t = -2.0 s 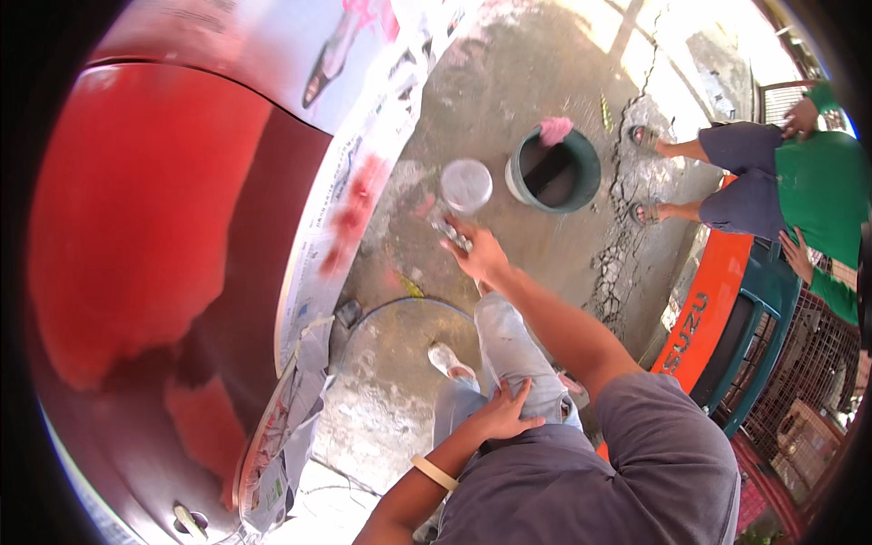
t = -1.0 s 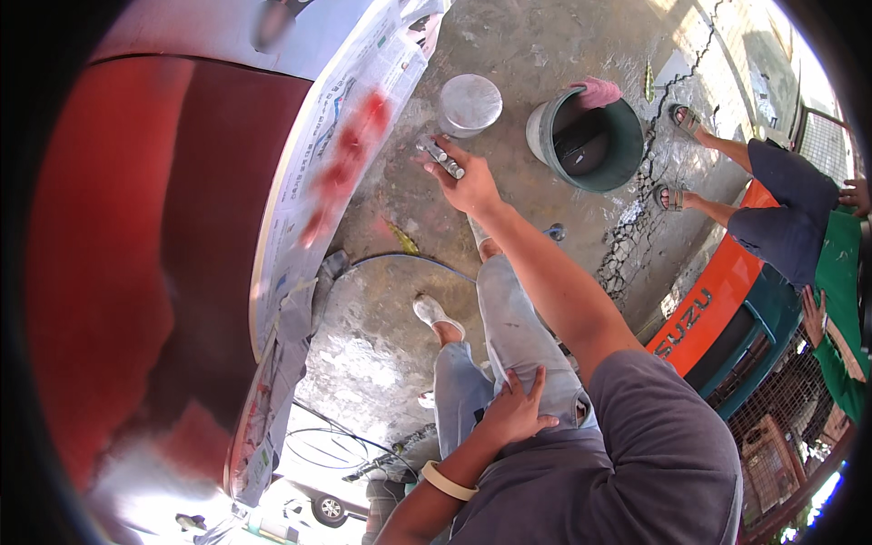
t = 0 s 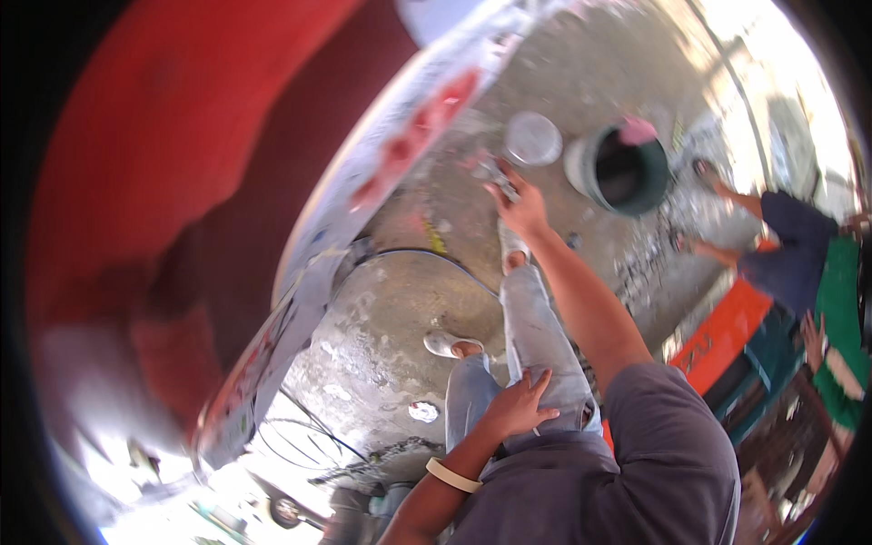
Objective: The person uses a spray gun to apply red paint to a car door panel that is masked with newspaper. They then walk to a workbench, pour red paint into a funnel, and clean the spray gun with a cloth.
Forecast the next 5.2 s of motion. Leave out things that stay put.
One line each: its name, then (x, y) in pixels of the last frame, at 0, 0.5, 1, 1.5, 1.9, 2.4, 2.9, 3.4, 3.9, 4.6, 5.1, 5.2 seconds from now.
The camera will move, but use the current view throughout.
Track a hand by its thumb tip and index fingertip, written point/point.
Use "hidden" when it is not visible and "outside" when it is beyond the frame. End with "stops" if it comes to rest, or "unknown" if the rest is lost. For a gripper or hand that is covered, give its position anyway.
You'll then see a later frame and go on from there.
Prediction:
metal spray gun with paint cup: (505, 174) (402, 383) (299, 498) (266, 509) (261, 511) (228, 486) (192, 462) (159, 430) (130, 404) (98, 363) (81, 319) (76, 308)
round paint cup lid: (534, 138) (392, 362) (274, 492) (246, 500) (246, 503) (215, 477) (182, 452) (150, 425) (124, 400) (93, 359) (79, 316) (74, 305)
left hand: (557, 414)/(547, 368) (434, 447)/(434, 434) (348, 483)/(349, 469) (294, 515)/(294, 506) (279, 519)/(279, 514) (246, 498)/(246, 496) (214, 478)/(215, 473) (174, 449)/(176, 446) (145, 420)/(149, 419) (110, 373)/(112, 374) (90, 333)/(93, 333) (87, 324)/(91, 324)
right hand: (489, 188)/(500, 162) (402, 397)/(392, 375) (313, 504)/(298, 497) (275, 516)/(266, 507) (267, 517)/(259, 509) (232, 493)/(227, 484) (195, 467)/(192, 459) (161, 435)/(158, 428) (130, 408)/(130, 402) (99, 366)/(98, 362) (81, 320)/(80, 317) (76, 310)/(75, 306)

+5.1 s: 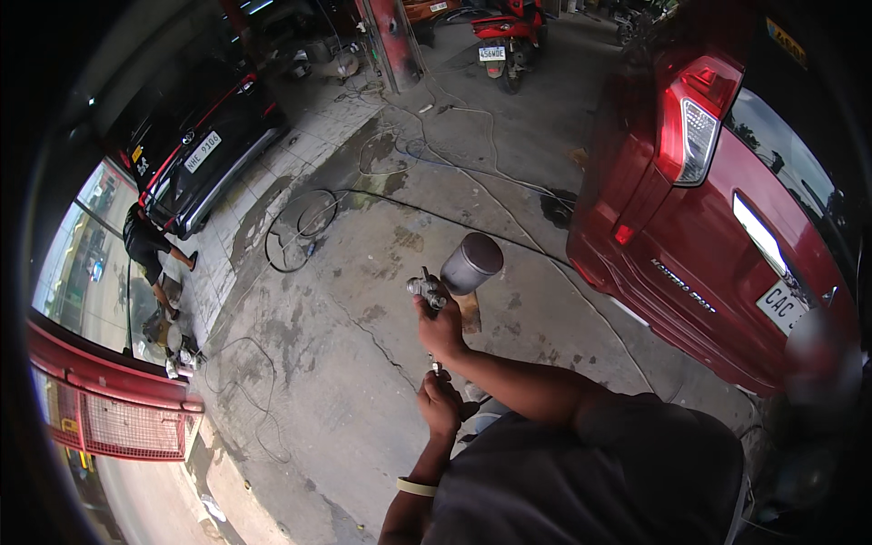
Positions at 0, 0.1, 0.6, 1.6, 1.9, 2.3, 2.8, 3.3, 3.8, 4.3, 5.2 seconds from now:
metal spray gun with paint cup: (435, 287) (412, 243) (420, 136) (338, 77) (328, 72) (322, 62) (312, 53) (307, 50) (288, 53) (280, 55) (263, 57)
round paint cup lid: (481, 253) (458, 208) (444, 105) (348, 65) (336, 63) (326, 56) (315, 48) (309, 46) (290, 50) (281, 54) (264, 55)
left hand: (428, 374)/(451, 378) (411, 341)/(436, 348) (381, 240)/(391, 233) (285, 203)/(284, 209) (286, 120)/(285, 123) (282, 101)/(284, 103) (281, 62)/(281, 63) (276, 22)/(276, 21) (275, 45)/(276, 43) (264, 66)/(264, 67) (253, 69)/(252, 71)
right hand: (416, 295)/(422, 281) (396, 248)/(402, 236) (413, 147)/(418, 143) (332, 83)/(337, 77) (324, 77)/(328, 72) (318, 66)/(320, 63) (310, 55)/(311, 53) (306, 52)/(306, 50) (288, 55)/(287, 54) (280, 56)/(279, 56) (263, 59)/(262, 58)

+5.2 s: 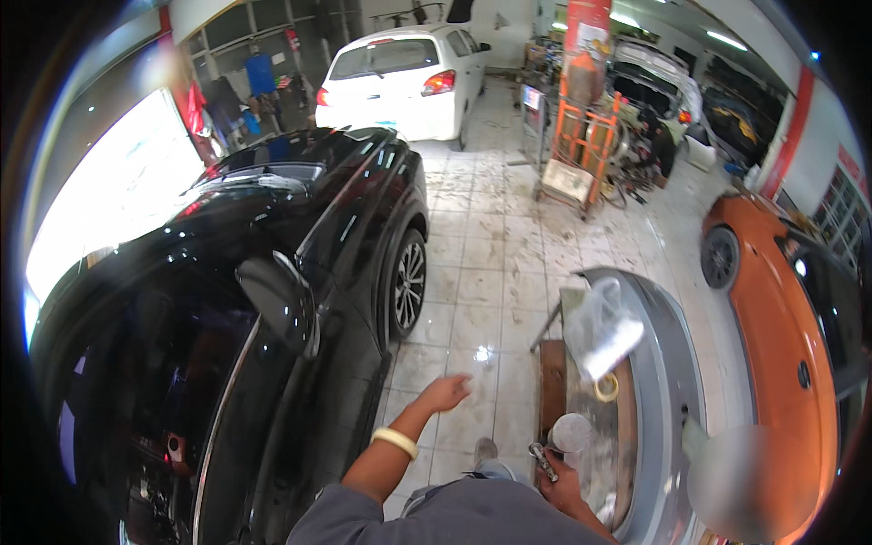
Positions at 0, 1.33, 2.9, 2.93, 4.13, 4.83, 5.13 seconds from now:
metal spray gun with paint cup: (549, 456) (509, 145) (494, 81) (494, 80) (523, 69) (547, 67) (553, 63)
round paint cup lid: (572, 432) (514, 128) (498, 74) (498, 74) (529, 65) (551, 55) (557, 52)
left hand: (460, 399)/(459, 386) (428, 225)/(429, 232) (493, 80)/(495, 84) (493, 79)/(496, 83) (524, 69)/(524, 71) (548, 67)/(547, 68) (553, 62)/(552, 64)
right hand: (535, 470)/(540, 447) (506, 149)/(506, 143) (492, 81)/(494, 80) (492, 81)/(494, 80) (539, 86)/(540, 87) (548, 60)/(551, 58) (555, 57)/(556, 55)

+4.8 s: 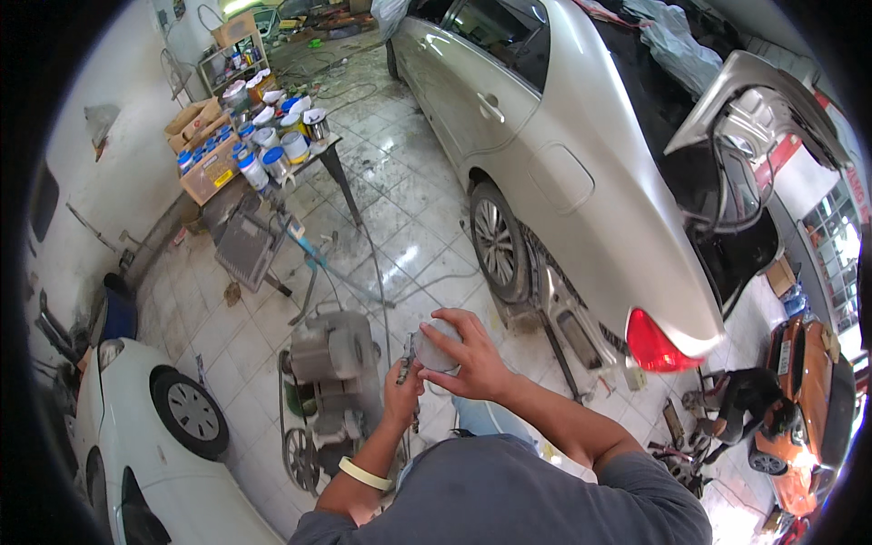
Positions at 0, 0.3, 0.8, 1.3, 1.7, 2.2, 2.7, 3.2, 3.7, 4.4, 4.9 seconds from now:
metal spray gun with paint cup: (411, 365) (385, 249) (361, 141) (340, 112) (319, 104) (306, 100) (303, 91) (301, 90) (311, 85) (300, 94) (294, 85)
round paint cup lid: (439, 345) (405, 176) (411, 76) (416, 81) (325, 86) (290, 106) stops
white paper funnel stained red: hidden (274, 84) (274, 84) (274, 84) (274, 84) (274, 84) (265, 82) (278, 55) (295, 93) (287, 89) (284, 70)
clear jar of red paint: hidden hidden hidden (281, 109) (281, 109) (281, 109) (281, 109) (281, 109) (280, 112) (277, 65) (277, 47)
left hand: (417, 363)/(418, 371) (388, 241)/(392, 263) (361, 139)/(366, 152) (339, 110)/(343, 115) (319, 101)/(325, 105) (304, 98)/(307, 102) (301, 90)/(307, 91) (298, 90)/(301, 91) (305, 86)/(308, 90) (297, 92)/(300, 95) (291, 79)/(296, 88)
right hand: (426, 379)/(423, 327) (404, 227)/(389, 189) (433, 76)/(412, 79) (430, 80)/(418, 87) (326, 88)/(321, 100) (289, 101)/(286, 102) (273, 88)/(273, 88) (291, 57)/(286, 56) (287, 115)/(274, 111) (285, 67)/(270, 66) (281, 47)/(271, 48)

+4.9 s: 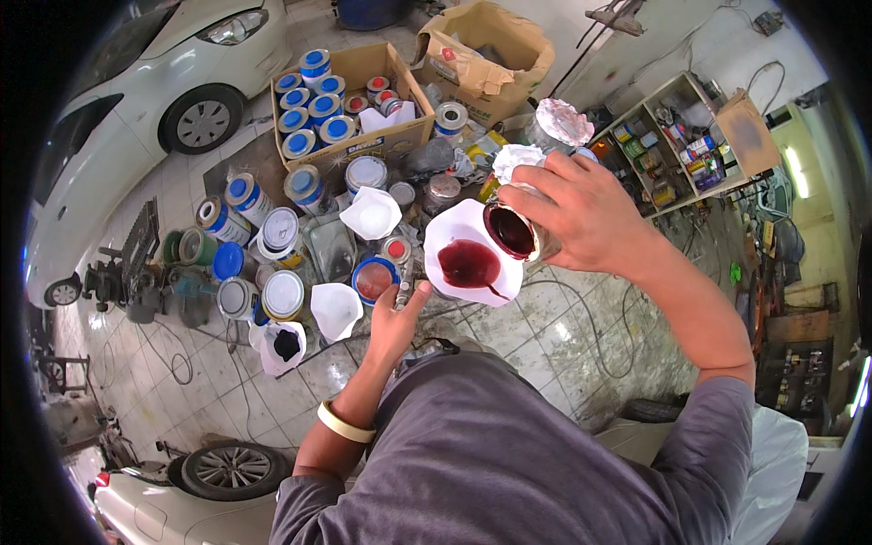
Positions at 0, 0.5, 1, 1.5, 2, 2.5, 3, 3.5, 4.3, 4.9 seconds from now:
metal spray gun with paint cup: (407, 290) (398, 282) (383, 261) (365, 253) (361, 253) (363, 249) (362, 249) (357, 250) (352, 250) (363, 261)
white paper funnel stained red: (471, 256) (462, 258) (446, 236) (428, 215) (423, 214) (428, 210) (429, 205) (424, 200) (422, 196) (434, 217)
clear jar of red paint: (519, 225) (491, 194) (467, 167) (445, 126) (453, 132) (453, 129) (449, 132) (460, 119) (459, 143) (488, 174)
left hand: (424, 284)/(419, 291) (409, 286)/(398, 288) (395, 266)/(390, 269) (378, 255)/(383, 266) (371, 251)/(377, 262) (378, 252)/(384, 265) (377, 252)/(386, 264) (370, 252)/(379, 262) (367, 249)/(375, 263) (380, 261)/(384, 273)
right hand: (539, 241)/(506, 196) (494, 234)/(462, 216) (467, 220)/(416, 220) (446, 190)/(395, 193) (444, 196)/(402, 205) (458, 184)/(401, 197) (462, 182)/(396, 201) (479, 179)/(411, 185) (468, 181)/(421, 119) (511, 194)/(451, 171)

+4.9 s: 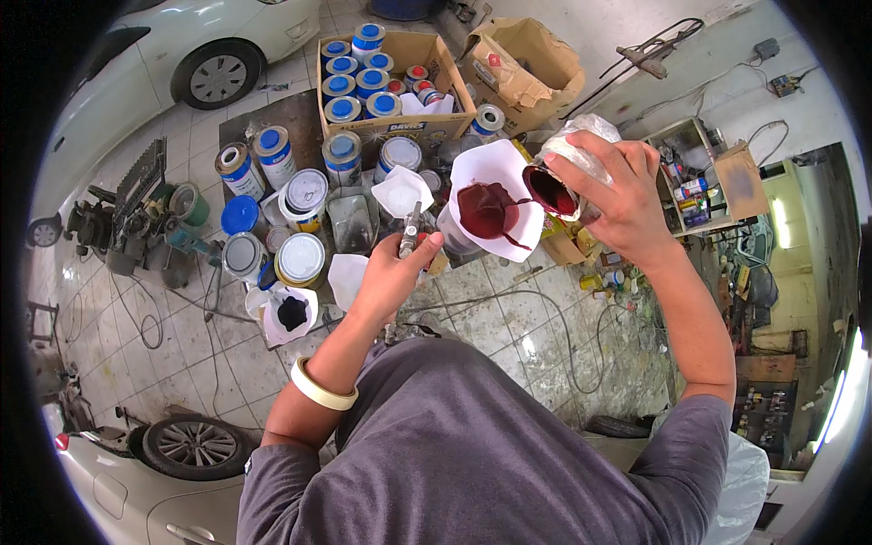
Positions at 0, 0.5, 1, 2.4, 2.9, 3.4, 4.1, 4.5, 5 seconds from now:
metal spray gun with paint cup: (414, 232) (406, 239) (357, 287) (376, 300) (373, 284) (379, 273) (382, 257) stops
white paper funnel stained red: (493, 203) (477, 213) (398, 227) (441, 233) (442, 230) (458, 213) (480, 190) (492, 183) (500, 183)
clear jar of red paint: (570, 174) (559, 230) (482, 233) hidden hidden (528, 219) stops
left hand: (439, 234)/(429, 249) (425, 242)/(418, 255) (372, 270)/(368, 270) (383, 288)/(386, 293) (384, 278)/(385, 283) (396, 263)/(374, 264) (394, 258)/(388, 263) (399, 255)/(391, 261) (402, 255)/(387, 259)
right hand: (580, 195)/(549, 164) (553, 258)/(562, 200) (470, 246)/(494, 223) (467, 242)/(474, 238) (474, 254)/(480, 242) (497, 235)/(503, 228) (524, 214)/(529, 209) (537, 209)/(541, 202) (544, 211)/(552, 202)

